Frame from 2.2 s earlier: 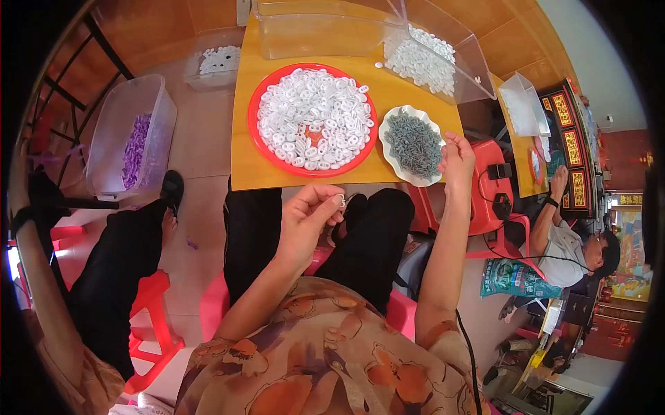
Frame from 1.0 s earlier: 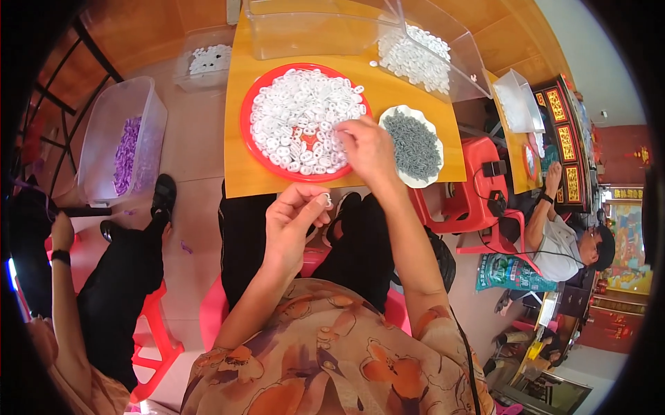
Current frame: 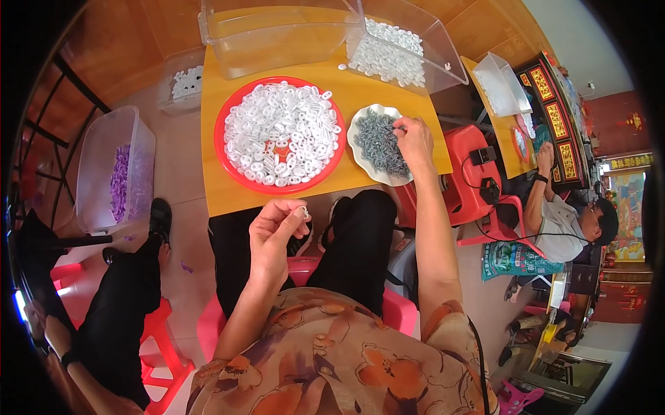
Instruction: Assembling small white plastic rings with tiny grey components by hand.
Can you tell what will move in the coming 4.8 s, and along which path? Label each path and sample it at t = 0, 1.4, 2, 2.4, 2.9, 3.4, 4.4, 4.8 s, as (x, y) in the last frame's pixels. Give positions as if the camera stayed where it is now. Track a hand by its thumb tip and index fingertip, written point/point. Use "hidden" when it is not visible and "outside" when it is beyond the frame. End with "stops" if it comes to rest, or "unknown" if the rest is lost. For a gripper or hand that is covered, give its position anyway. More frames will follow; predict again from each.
small white plastic ring insert: (304, 213) (82, 345) (172, 283) (179, 258) (217, 216) (262, 208) (277, 203) (281, 207)
tiny grey metal spring: hidden hidden hidden hidden (387, 130) (270, 204) (279, 202) (286, 206)
left hand: (299, 219)/(302, 215) (91, 359)/(84, 346) (166, 290)/(165, 279) (171, 269)/(171, 252) (210, 227)/(211, 214) (250, 216)/(253, 208) (273, 212)/(273, 205) (274, 214)/(276, 205)
right hand: (400, 138)/(399, 134) (398, 140)/(397, 133) (401, 140)/(401, 136) (397, 142)/(399, 139) (390, 135)/(390, 136) (283, 211)/(275, 202) (288, 209)/(289, 193) (298, 211)/(295, 204)

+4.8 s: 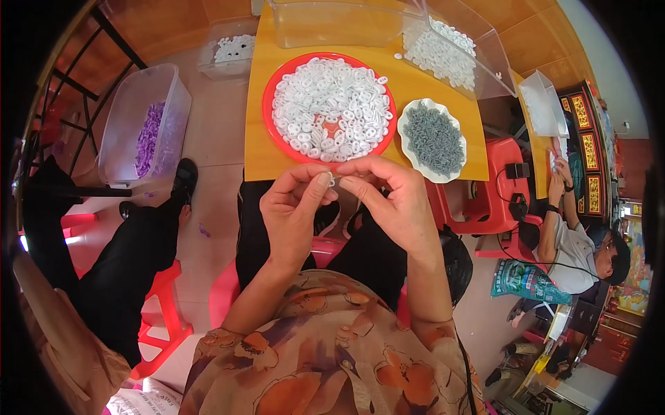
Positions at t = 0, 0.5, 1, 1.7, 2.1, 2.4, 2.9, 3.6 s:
small white plastic ring insert: (330, 181) (333, 179) (336, 184) (334, 179) (318, 170) (321, 172) (325, 167) (322, 172)
tiny grey metal spring: (337, 181) (338, 180) (339, 185) (339, 183) (324, 174) (326, 176) hidden hidden
white oval two-hole plastic shell: hidden hidden hidden hidden (337, 107) (341, 130) (329, 162) (323, 168)
left hand: (322, 186)/(325, 178) (330, 192)/(330, 179) (333, 194)/(334, 186) (331, 192)/(332, 184) (317, 181)/(319, 175) (315, 175)/(319, 168) (320, 182)/(322, 171) (315, 179)/(328, 176)
right hand: (349, 188)/(346, 180) (347, 186)/(342, 186) (345, 193)/(339, 191) (336, 110)/(340, 106) (345, 117)/(345, 117) (351, 140)/(348, 139) (339, 174)/(336, 168) (333, 180)/(322, 166)

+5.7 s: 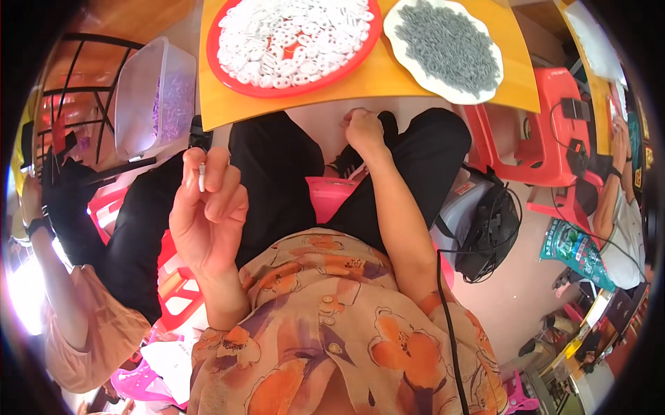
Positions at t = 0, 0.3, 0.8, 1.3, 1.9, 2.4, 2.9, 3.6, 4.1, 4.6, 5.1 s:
small white plastic ring insert: (202, 177) (213, 212) (187, 160) (149, 148) (141, 158) (145, 157) (148, 157) (149, 153) (146, 158) stops
left hand: (183, 190)/(188, 169) (196, 225)/(198, 201) (175, 167)/(172, 163) (139, 158)/(136, 137) (137, 163)/(128, 152) (142, 156)/(135, 147) (142, 159)/(138, 155) (141, 160)/(139, 150) (138, 162)/(134, 153) (139, 162)/(135, 149) (139, 161)/(136, 148)
right hand: (343, 131)/(348, 128) (361, 132)/(365, 129) (351, 145)/(356, 142) (344, 159)/(349, 152) (345, 176)/(350, 178) (299, 148)/(304, 151) (255, 112)/(261, 115) (244, 121)/(250, 125) (264, 130)/(270, 136) (284, 129)/(289, 135) (296, 127)/(300, 136)

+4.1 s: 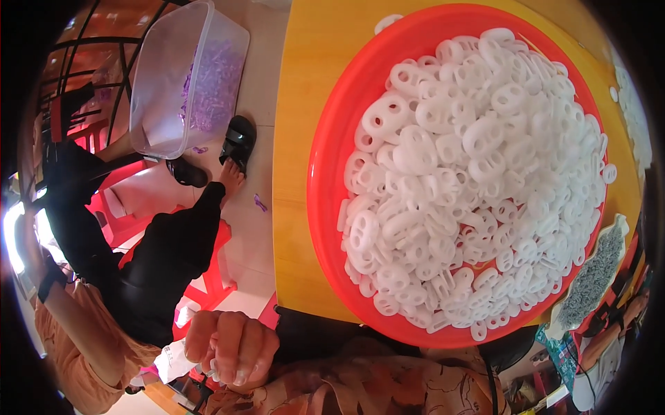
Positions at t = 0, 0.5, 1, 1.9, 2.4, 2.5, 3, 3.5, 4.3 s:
small white plastic ring insert: (213, 370) (205, 360) (204, 359) (293, 356) (378, 363) (378, 354) (366, 376) (368, 380) (362, 385)
tiny grey metal spring: hidden hidden hidden hidden (560, 323) (534, 319) (379, 377) (377, 380) (372, 389)
left hand: (200, 372)/(189, 364) (200, 370)/(185, 354) (197, 363)/(184, 348) (281, 362)/(285, 341) (362, 375)/(381, 346) (365, 367)/(385, 335) (361, 388)/(369, 358) (363, 387)/(367, 368) (356, 395)/(359, 367)
right hand: (331, 166)/(335, 172) (355, 173)/(358, 180) (372, 181)/(372, 189) (408, 312)/(400, 314) (545, 349)/(550, 317) (526, 344)/(528, 317) (389, 389)/(384, 373) (386, 387)/(381, 377) unknown

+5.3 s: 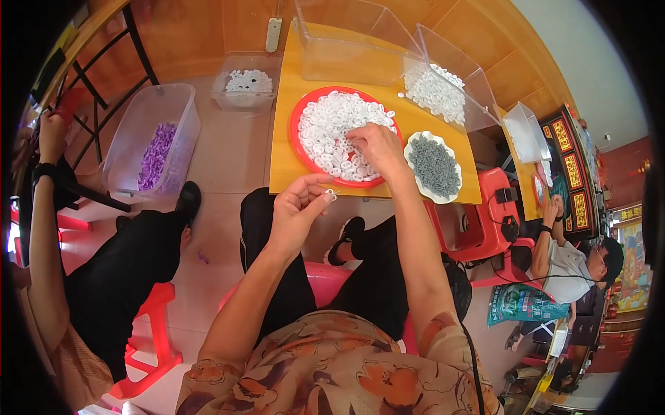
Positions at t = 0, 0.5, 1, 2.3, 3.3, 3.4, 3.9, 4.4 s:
small white plastic ring insert: (330, 195) (328, 192) (319, 186) stops
tiny grey metal spring: (335, 198) (333, 195) (323, 188) stops
white oval two-hole plastic shell: hidden (345, 141) (332, 179) (330, 181) (332, 182) (331, 183) stops
left hand: (331, 205)/(331, 186) (328, 202)/(327, 182) (320, 196)/(321, 184) (317, 199)/(313, 175) stops
right hand: (356, 150)/(353, 145) (351, 152)/(354, 148) (333, 191)/(330, 194) (332, 191)/(328, 197) (333, 191)/(332, 201) (334, 192)/(332, 202) (337, 194)/(333, 202) (331, 198)/(329, 204)

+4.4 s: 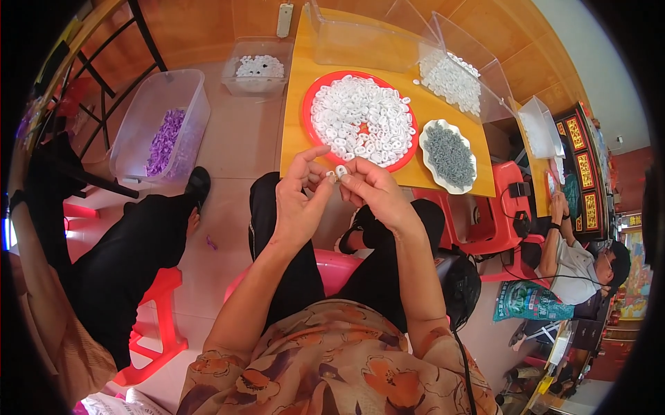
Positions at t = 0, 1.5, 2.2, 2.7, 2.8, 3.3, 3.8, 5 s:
small white plastic ring insert: (331, 175) (349, 182) (341, 176) (344, 191) (342, 192) (339, 197) (331, 186) hidden
white oval two-hole plastic shell: (341, 171) (354, 178) (346, 172) (349, 186) (348, 187) (343, 197) (334, 187) hidden
left hand: (331, 187)/(327, 159) (343, 193)/(343, 180) (336, 187)/(335, 180) (344, 201)/(360, 182) (343, 203)/(361, 186) (339, 211)/(354, 200) (332, 199)/(344, 183) (339, 192)/(346, 186)
right hand: (344, 184)/(341, 189) (360, 191)/(356, 199) (353, 184)/(348, 194) (359, 196)/(345, 207) (359, 197)/(342, 206) (353, 206)/(338, 212) (354, 204)/(341, 212) (440, 107)/(429, 109)

